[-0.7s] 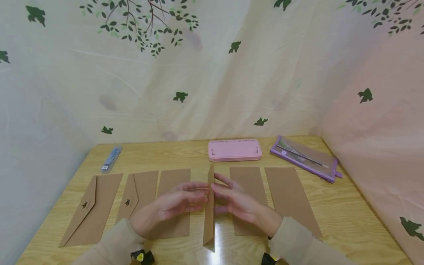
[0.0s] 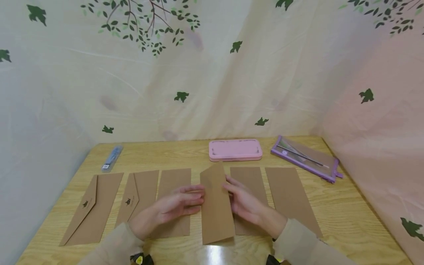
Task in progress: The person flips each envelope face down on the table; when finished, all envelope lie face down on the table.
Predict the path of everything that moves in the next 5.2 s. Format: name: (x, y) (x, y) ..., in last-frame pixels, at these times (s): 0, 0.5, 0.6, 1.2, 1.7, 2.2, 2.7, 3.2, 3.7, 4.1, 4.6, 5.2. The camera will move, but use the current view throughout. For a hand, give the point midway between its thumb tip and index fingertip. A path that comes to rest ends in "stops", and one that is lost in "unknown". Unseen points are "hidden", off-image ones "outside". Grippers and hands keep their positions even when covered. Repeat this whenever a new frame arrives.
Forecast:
left hand: (203, 192) (196, 189) (195, 188) (192, 187) (193, 184) (193, 181) (182, 171) (162, 175) (156, 180) (155, 180) (156, 184) (161, 188)
right hand: (222, 180) (228, 182) (228, 182) (227, 183) (228, 184) (228, 183) (221, 174) (197, 178) (189, 185) stops

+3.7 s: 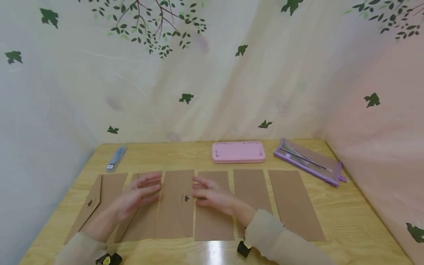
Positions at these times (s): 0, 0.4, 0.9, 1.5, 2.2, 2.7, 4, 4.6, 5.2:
left hand: (160, 180) (160, 180) (160, 184) (165, 188) (164, 187) (164, 186) (161, 182) (159, 180) (162, 184)

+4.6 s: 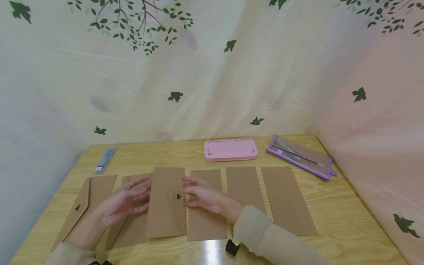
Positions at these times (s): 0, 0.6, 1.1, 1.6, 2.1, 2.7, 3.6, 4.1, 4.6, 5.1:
left hand: (148, 181) (151, 185) (153, 186) (155, 183) (158, 182) (163, 182) (168, 187) (166, 187) (161, 187) (156, 188)
right hand: (181, 184) (180, 186) (179, 187) (178, 187) (176, 187) (172, 183) (170, 181) (172, 182) (177, 183) (185, 184)

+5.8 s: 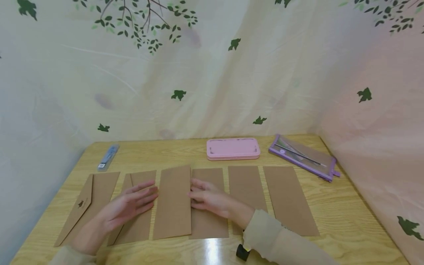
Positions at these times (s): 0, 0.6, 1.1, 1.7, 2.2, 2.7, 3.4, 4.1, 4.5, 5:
left hand: (153, 186) (146, 190) (135, 184) (116, 186) (113, 192) (117, 191) (114, 191) (112, 189) (112, 186) (107, 184)
right hand: (190, 187) (186, 188) (179, 186) (154, 190) (150, 193) stops

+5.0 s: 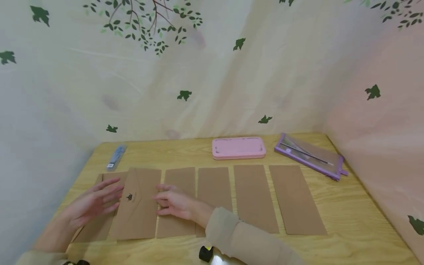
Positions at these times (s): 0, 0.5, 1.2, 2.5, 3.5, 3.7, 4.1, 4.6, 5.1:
left hand: (116, 183) (120, 184) (128, 182) (139, 188) (131, 192) (130, 192) stops
right hand: (154, 193) (153, 193) (146, 195) (148, 189) (153, 194) (157, 193) (159, 195) (157, 195) (156, 194)

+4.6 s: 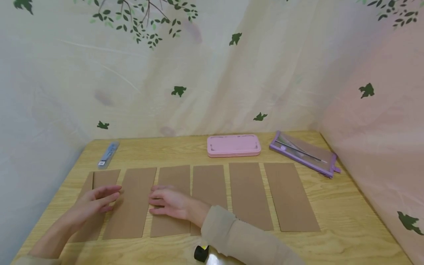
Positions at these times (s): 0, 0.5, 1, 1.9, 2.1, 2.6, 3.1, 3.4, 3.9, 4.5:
left hand: (121, 191) (120, 193) (107, 188) (74, 192) (73, 193) (78, 196) (80, 196) (78, 196) (80, 196) (75, 198)
right hand: (150, 193) (149, 192) (133, 184) (108, 198) stops

